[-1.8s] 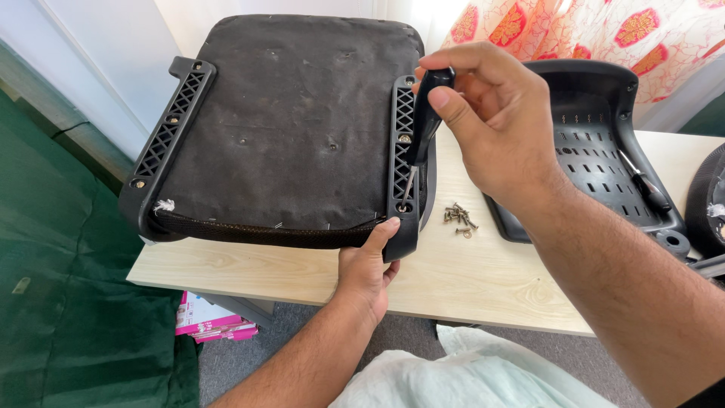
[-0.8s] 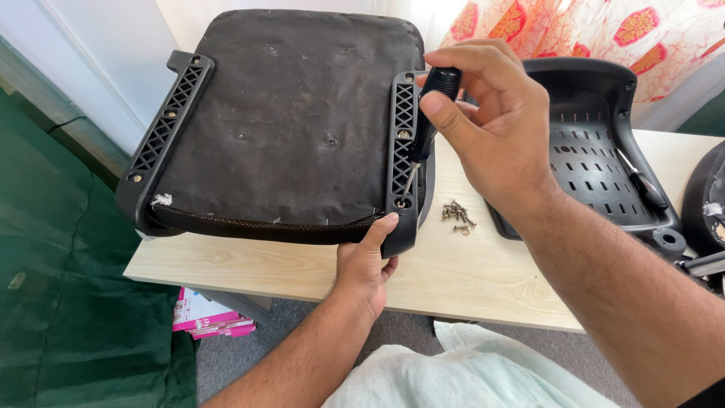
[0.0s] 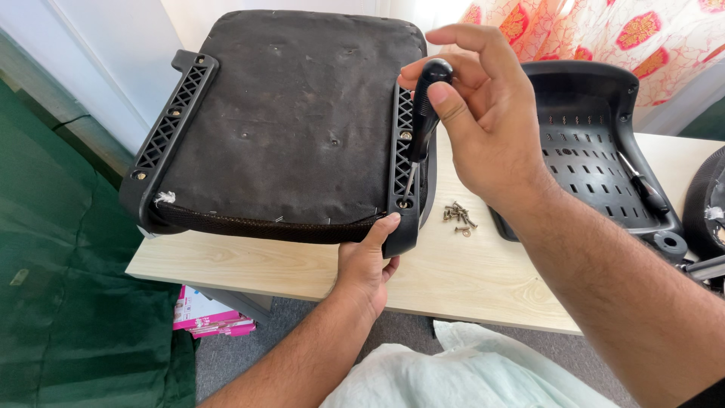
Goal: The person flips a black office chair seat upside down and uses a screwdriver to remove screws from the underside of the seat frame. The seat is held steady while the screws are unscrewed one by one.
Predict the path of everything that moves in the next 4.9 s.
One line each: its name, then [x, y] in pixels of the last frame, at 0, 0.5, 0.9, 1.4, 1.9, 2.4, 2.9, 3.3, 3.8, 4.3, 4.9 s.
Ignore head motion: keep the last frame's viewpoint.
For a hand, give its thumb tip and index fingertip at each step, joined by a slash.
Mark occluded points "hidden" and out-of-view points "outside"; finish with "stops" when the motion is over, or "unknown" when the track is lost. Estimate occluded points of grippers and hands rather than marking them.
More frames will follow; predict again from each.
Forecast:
black-handled screwdriver: [423, 130] [427, 133] [433, 136] [445, 136] [449, 138] [405, 118] [382, 120] [400, 124] [412, 125] [409, 126] [405, 122]
right hand: [428, 83]/[424, 48] [432, 99]/[437, 59] [431, 110]/[449, 50] [440, 104]/[480, 52] [438, 111]/[473, 59] [398, 89]/[419, 31] [384, 95]/[390, 41] [409, 97]/[430, 51] [422, 87]/[445, 49] [423, 89]/[440, 47] [412, 88]/[430, 50]

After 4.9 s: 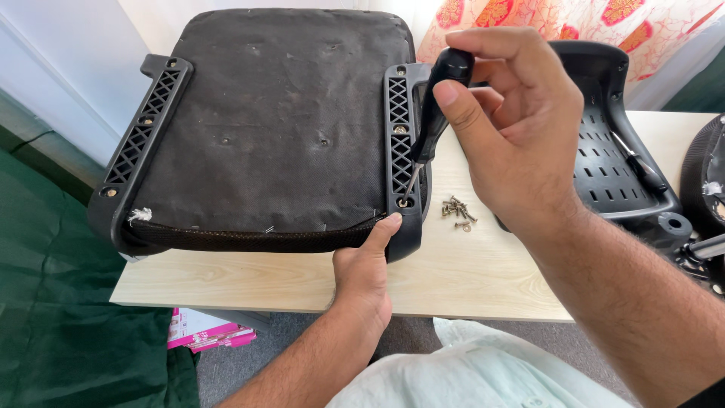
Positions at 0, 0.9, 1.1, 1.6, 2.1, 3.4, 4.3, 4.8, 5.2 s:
right hand: [440, 90]/[460, 45] [431, 82]/[443, 28] [432, 94]/[440, 45] [444, 79]/[446, 34] [472, 73]/[486, 30] [447, 86]/[453, 35] [455, 79]/[455, 27] [459, 81]/[461, 29] [451, 68]/[453, 23]

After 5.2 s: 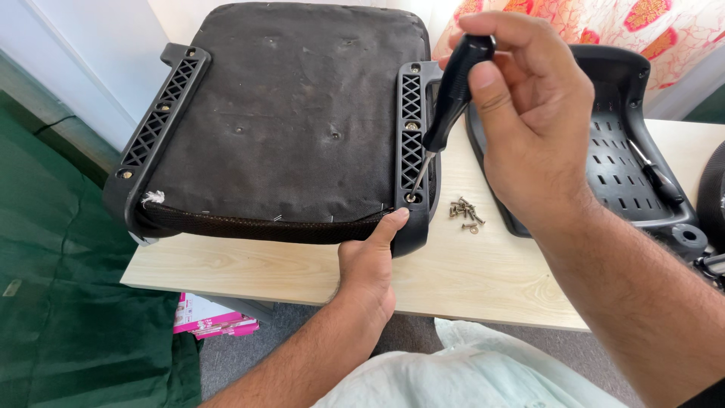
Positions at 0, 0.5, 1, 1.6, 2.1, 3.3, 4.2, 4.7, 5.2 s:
black-handled screwdriver: [443, 120] [446, 119] [445, 118] [451, 116] [441, 118] [441, 130] [517, 148] [470, 246] [464, 250]
right hand: [469, 65]/[471, 21] [463, 73]/[489, 16] [462, 86]/[478, 25] [475, 69]/[488, 24] [453, 80]/[463, 18] [434, 96]/[454, 35] [537, 99]/[555, 80] [503, 230]/[505, 238] [500, 237]/[526, 237]

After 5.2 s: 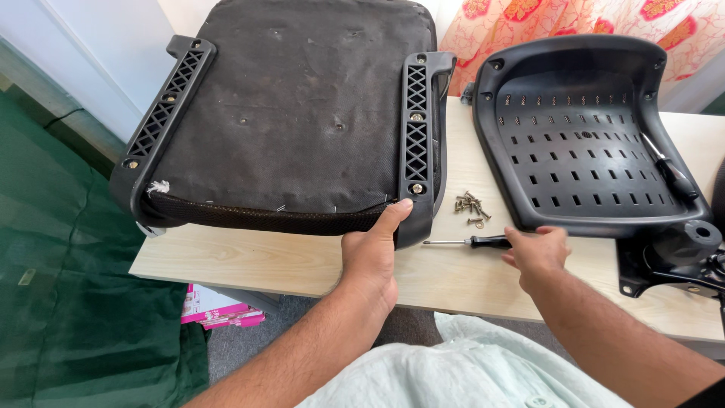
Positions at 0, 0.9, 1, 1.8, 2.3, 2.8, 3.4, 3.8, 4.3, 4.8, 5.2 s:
black-handled screwdriver: [476, 241] [476, 241] [476, 241] [476, 241] [484, 242] [521, 182] [491, 127] [513, 129] [487, 126] [420, 123] [410, 119]
right hand: [510, 233]/[536, 233] [416, 196]/[415, 187] [414, 194]/[414, 187] [467, 155]/[465, 148] [494, 250]/[494, 238] [538, 203]/[534, 190] [525, 108]/[537, 89] [535, 107]/[564, 70] [487, 117]/[540, 60] [421, 137]/[429, 56] [417, 107]/[419, 37]

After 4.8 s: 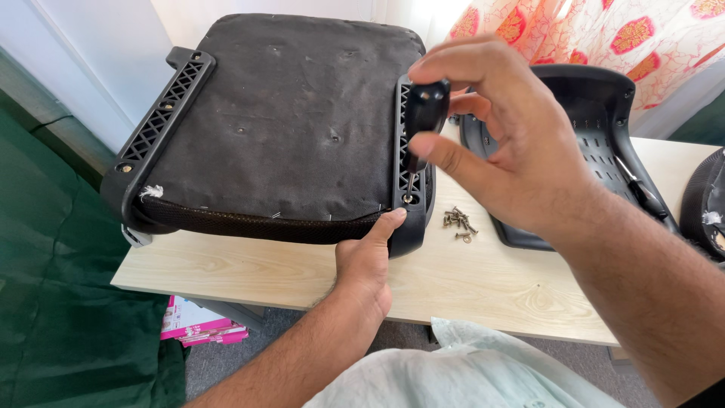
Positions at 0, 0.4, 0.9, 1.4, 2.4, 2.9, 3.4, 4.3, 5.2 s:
black-handled screwdriver: [420, 136] [413, 132] [427, 132] [445, 126] [448, 122] [438, 124] [423, 131] [471, 145] [506, 162]
right hand: [417, 151]/[425, 80] [414, 124]/[416, 64] [425, 114]/[442, 58] [452, 95]/[468, 49] [454, 92]/[479, 31] [445, 106]/[478, 35] [426, 103]/[452, 45] [448, 120]/[489, 68] [485, 109]/[505, 66]

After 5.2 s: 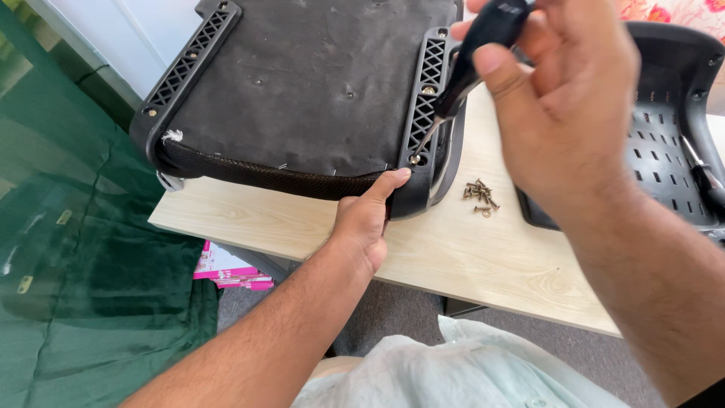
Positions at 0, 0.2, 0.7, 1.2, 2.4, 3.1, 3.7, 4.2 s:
black-handled screwdriver: [461, 82] [495, 72] [444, 152] [445, 144] [533, 225] [539, 268] [529, 160] [501, 38]
metal screw: [416, 159] [416, 159] [411, 161] [416, 164] [491, 149] [484, 222] stops
right hand: [474, 38]/outside outside/[525, 7] [415, 173]/[411, 157] [418, 158]/[424, 150] [508, 164]/[509, 164] [515, 227]/[523, 224] [531, 120]/[533, 101] [521, 8]/[530, 2]

